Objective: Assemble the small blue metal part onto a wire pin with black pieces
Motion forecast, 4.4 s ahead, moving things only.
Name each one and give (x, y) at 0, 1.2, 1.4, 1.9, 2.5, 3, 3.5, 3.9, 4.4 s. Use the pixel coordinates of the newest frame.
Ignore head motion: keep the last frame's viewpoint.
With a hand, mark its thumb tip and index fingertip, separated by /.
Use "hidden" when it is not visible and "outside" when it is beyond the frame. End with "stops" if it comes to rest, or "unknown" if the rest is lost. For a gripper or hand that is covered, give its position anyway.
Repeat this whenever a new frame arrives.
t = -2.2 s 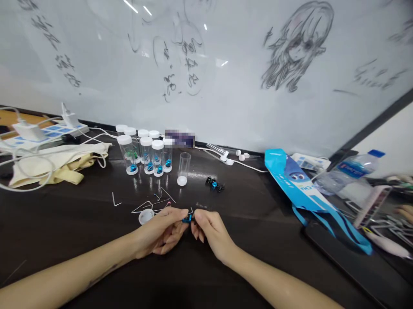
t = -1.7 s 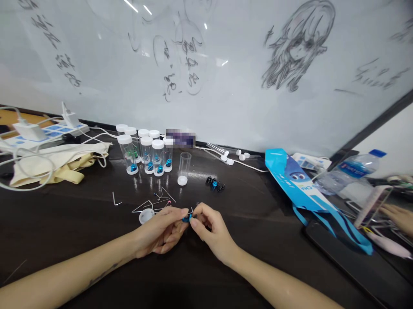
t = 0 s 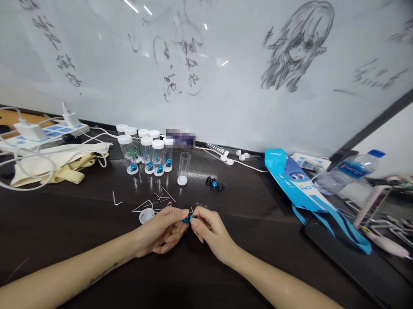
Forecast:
right hand: (190, 219)/(194, 231) (189, 218)/(193, 223) (190, 217)/(194, 226) (191, 216)/(195, 230) (194, 211)/(197, 238) (192, 214)/(196, 235) (194, 210)/(196, 236) (203, 203)/(192, 213) (201, 204)/(194, 222)

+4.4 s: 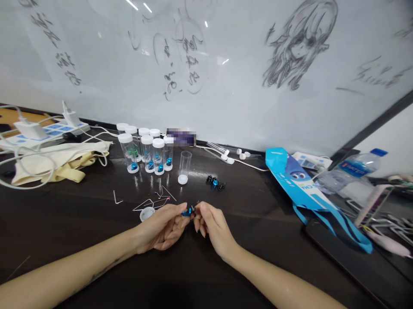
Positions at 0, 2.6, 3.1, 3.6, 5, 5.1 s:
left hand: (187, 202)/(182, 229) (188, 203)/(180, 227) (188, 203)/(181, 227) (187, 202)/(177, 227) (180, 200)/(172, 226) (181, 201)/(171, 227)

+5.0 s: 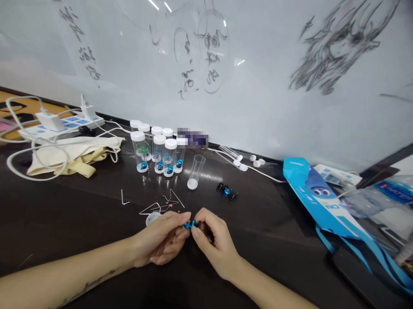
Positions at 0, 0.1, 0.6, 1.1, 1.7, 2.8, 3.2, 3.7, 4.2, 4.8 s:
right hand: (193, 229)/(196, 237) (193, 228)/(197, 237) (195, 224)/(200, 237) (197, 221)/(206, 241) (197, 223)/(199, 235) (197, 225)/(198, 234) (198, 222)/(202, 241) (200, 221)/(205, 242) (201, 222)/(205, 244) (198, 225)/(201, 239)

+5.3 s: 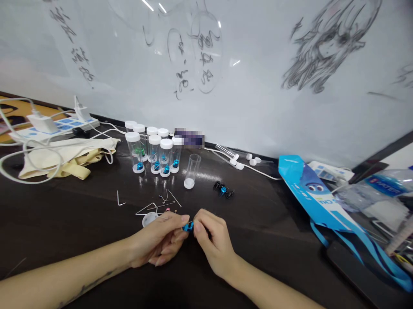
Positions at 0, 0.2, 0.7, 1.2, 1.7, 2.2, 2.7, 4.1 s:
right hand: (195, 222)/(199, 239) (195, 226)/(196, 233) (193, 225)/(196, 234) (193, 226)/(195, 231) stops

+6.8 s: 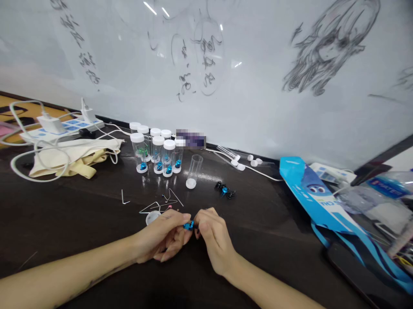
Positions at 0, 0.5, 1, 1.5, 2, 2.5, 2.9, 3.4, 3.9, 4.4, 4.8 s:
left hand: (191, 212)/(185, 242) (190, 210)/(180, 239) (189, 208)/(182, 236) (188, 207)/(181, 235) (189, 208)/(180, 237) (188, 207)/(179, 236) (190, 209)/(182, 237) (188, 207)/(181, 234) (191, 213)/(183, 239) (188, 207)/(184, 233) (191, 212)/(182, 238)
right hand: (201, 217)/(200, 239) (197, 219)/(198, 235) (195, 221)/(195, 226) (195, 223)/(195, 218) (196, 225)/(198, 212) (192, 221)/(194, 223) (197, 216)/(199, 239) (196, 220)/(195, 220) (196, 220)/(201, 239) (198, 217)/(193, 222) (199, 215)/(198, 237)

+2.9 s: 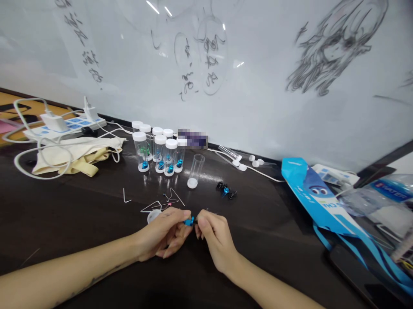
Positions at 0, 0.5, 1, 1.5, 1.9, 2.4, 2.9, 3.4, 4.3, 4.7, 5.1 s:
right hand: (199, 216)/(201, 238) (198, 220)/(197, 220) (197, 220)/(203, 239) (200, 217)/(195, 222) (201, 214)/(200, 237) (199, 216)/(199, 235) (198, 218)/(197, 230) (198, 218)/(197, 234) (197, 220)/(195, 224) (199, 218)/(202, 238) (203, 217)/(196, 227)

